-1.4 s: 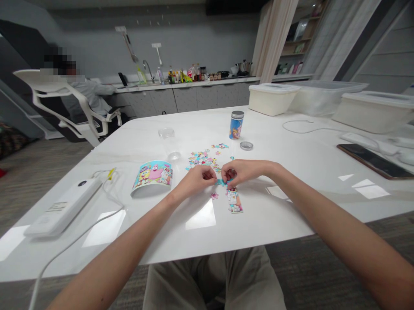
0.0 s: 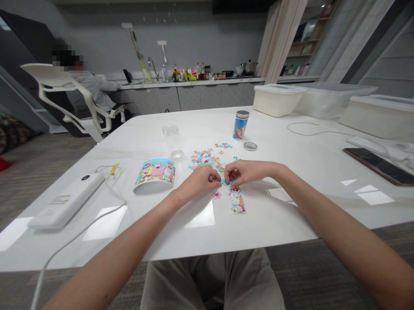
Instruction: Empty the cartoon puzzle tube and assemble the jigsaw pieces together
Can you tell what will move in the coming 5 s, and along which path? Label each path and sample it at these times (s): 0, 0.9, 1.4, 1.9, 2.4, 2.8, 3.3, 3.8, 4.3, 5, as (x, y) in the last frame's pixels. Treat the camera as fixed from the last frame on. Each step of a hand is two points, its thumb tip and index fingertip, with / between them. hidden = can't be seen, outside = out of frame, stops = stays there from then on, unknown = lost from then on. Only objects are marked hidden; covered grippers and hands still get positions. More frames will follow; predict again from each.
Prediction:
light blue jigsaw piece: hidden hidden (221, 147) (219, 148) (219, 168) (224, 170) (227, 183) (229, 183) (227, 187) (229, 187)
left hand: (219, 184)/(221, 184) (224, 187)/(224, 184) (224, 189)/(225, 185) (218, 173)/(219, 172) (218, 168)/(217, 169) (221, 171)/(220, 173) (221, 184)/(224, 186) (224, 184)/(226, 187) (221, 195)/(225, 200) (221, 196)/(226, 200)
right hand: (232, 188)/(229, 185) (228, 179)/(227, 178) (222, 147)/(219, 145) (220, 149)/(220, 149) (219, 170)/(223, 169) (228, 166)/(226, 169) (237, 196)/(241, 193) (240, 202)/(243, 193) stops

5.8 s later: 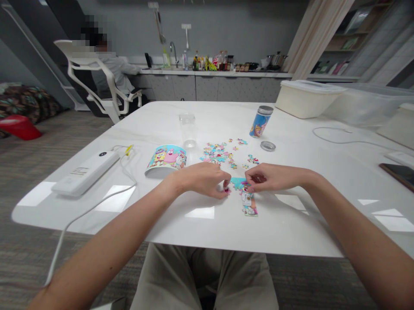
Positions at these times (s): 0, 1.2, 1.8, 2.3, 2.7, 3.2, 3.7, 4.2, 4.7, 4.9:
left hand: (225, 194)/(224, 189) (201, 167)/(199, 167) (193, 160)/(193, 163) (203, 165)/(202, 165) (199, 164)/(197, 166) (199, 164)/(198, 166) (199, 165)/(198, 165) (199, 166)/(198, 165) (206, 164)/(207, 162) (204, 163)/(202, 163)
right hand: (247, 193)/(259, 188) (262, 162)/(261, 163) (262, 164)/(261, 164) (256, 163)/(257, 162) (264, 166)/(262, 164) (255, 163)/(255, 162) (255, 165)/(257, 166) (255, 166)/(254, 170) (265, 175)/(268, 173) (262, 176)/(267, 173)

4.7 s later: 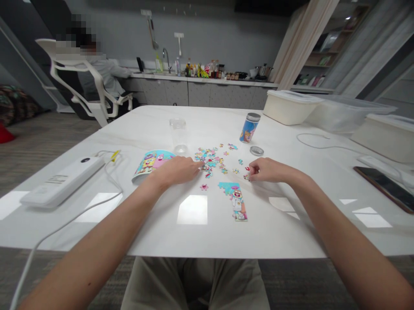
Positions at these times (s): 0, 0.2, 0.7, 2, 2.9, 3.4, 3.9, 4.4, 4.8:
left hand: (197, 169)/(198, 167) (195, 168)/(193, 168) (198, 166)/(200, 166) (204, 170)/(205, 169) (202, 169)/(202, 171) (225, 179)/(221, 179) (188, 166)/(184, 167) (191, 169)/(190, 167) (191, 169)/(192, 165)
right hand: (254, 179)/(257, 177) (252, 180)/(256, 178) (250, 179)/(255, 176) (248, 179)/(252, 178) (247, 179)/(251, 178) (225, 172)/(227, 180) (237, 163)/(233, 160) (223, 154)/(222, 155) (213, 155)/(214, 157)

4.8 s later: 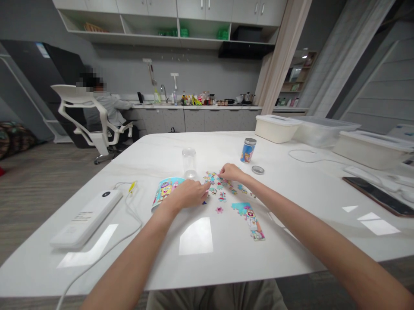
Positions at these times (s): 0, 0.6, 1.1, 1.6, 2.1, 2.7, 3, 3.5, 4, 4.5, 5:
pale pink jigsaw piece: (219, 177) (225, 181) (232, 192) (236, 197) (240, 207) (244, 218) stops
left hand: (205, 193)/(204, 189) (216, 192)/(215, 190) (233, 195)/(229, 199) (235, 200)/(230, 203) (237, 212)/(235, 211) (239, 220)/(235, 228) (241, 221)/(240, 226) (242, 221)/(241, 226) (236, 226)/(231, 228) (241, 235)/(221, 235) (242, 234)/(222, 237)
right hand: (220, 177)/(221, 179) (226, 183)/(226, 184) (233, 194)/(234, 190) (238, 199)/(235, 199) (240, 204)/(234, 197) (253, 217)/(251, 218) (255, 222)/(254, 218) (255, 224)/(254, 218) (248, 213)/(255, 212) (251, 185)/(253, 187) (242, 185)/(238, 185)

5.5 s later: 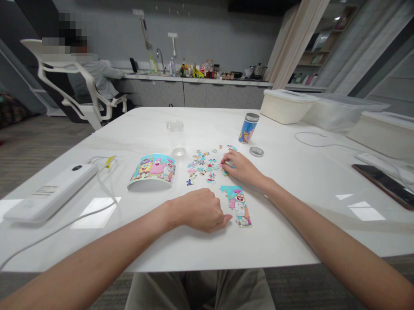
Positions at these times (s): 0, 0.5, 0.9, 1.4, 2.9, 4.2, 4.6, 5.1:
left hand: (228, 219)/(207, 219) (228, 218)/(207, 219) (228, 218)/(207, 218) (229, 217)/(208, 218) (228, 209)/(227, 212) (232, 214)/(231, 225) (229, 211)/(230, 221) (222, 209)/(223, 214)
right hand: (223, 165)/(220, 165) (223, 167)/(222, 167) (226, 169)/(224, 167) (231, 169)/(231, 170) (240, 205)/(241, 203) (242, 213)/(242, 204) stops

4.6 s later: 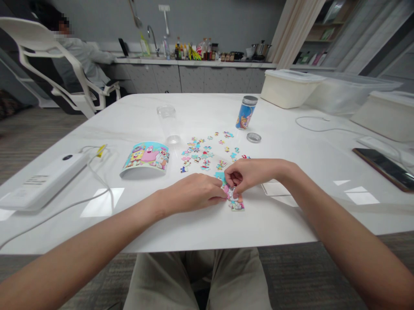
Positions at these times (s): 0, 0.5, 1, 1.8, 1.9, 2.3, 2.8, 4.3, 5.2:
left hand: (222, 196)/(223, 206) (216, 194)/(216, 199) (223, 199)/(219, 202) (221, 201)/(224, 183) (221, 200)/(224, 182) (216, 190)/(220, 173) (215, 190)/(221, 171) (194, 180)/(198, 162) (186, 165)/(188, 167)
right hand: (235, 197)/(236, 190) (236, 196)/(236, 189) (236, 195)/(237, 189) (226, 148)/(229, 156) (230, 144)/(228, 152) (244, 147)/(236, 149) (238, 162)/(235, 156) (236, 163)/(232, 160) (227, 164)/(222, 160)

